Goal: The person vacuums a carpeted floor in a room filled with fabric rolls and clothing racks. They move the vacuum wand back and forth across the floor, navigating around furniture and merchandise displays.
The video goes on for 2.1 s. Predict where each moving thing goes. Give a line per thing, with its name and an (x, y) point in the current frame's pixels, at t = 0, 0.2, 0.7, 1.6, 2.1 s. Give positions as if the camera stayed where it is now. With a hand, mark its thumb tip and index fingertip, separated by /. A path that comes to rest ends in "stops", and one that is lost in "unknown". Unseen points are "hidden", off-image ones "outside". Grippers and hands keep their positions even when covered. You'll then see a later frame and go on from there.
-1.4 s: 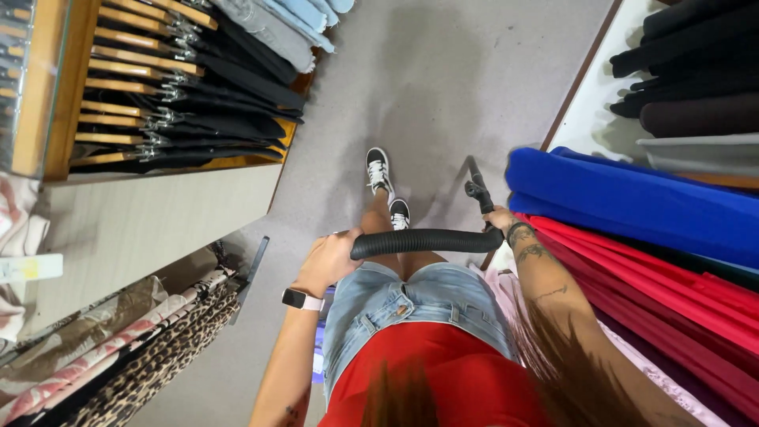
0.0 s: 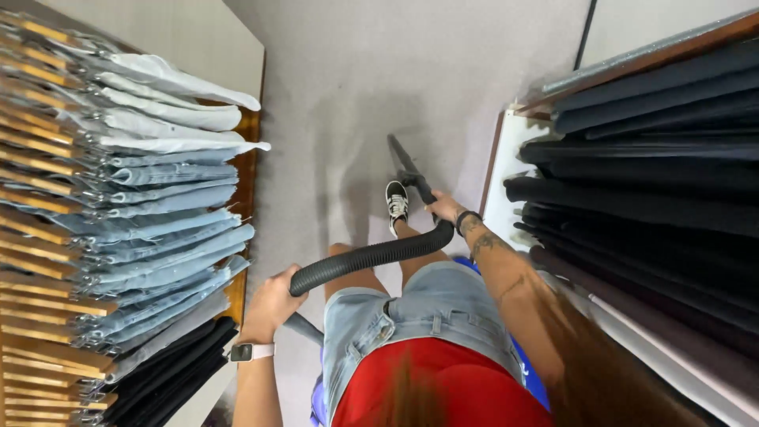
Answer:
black vacuum wand with hose: (427, 196) (443, 184) (447, 183) (463, 194) (424, 149)
purple vacuum canister: (318, 401) (322, 372) (288, 363) stops
left hand: (305, 295)/(302, 280) (336, 291)/(331, 277) (363, 218)/(363, 221) (423, 188)/(430, 179) (420, 173)/(387, 201)
right hand: (420, 209)/(432, 193) (441, 198)/(446, 185) (449, 200)/(450, 189) (424, 171)/(432, 173) (440, 165)/(435, 145)

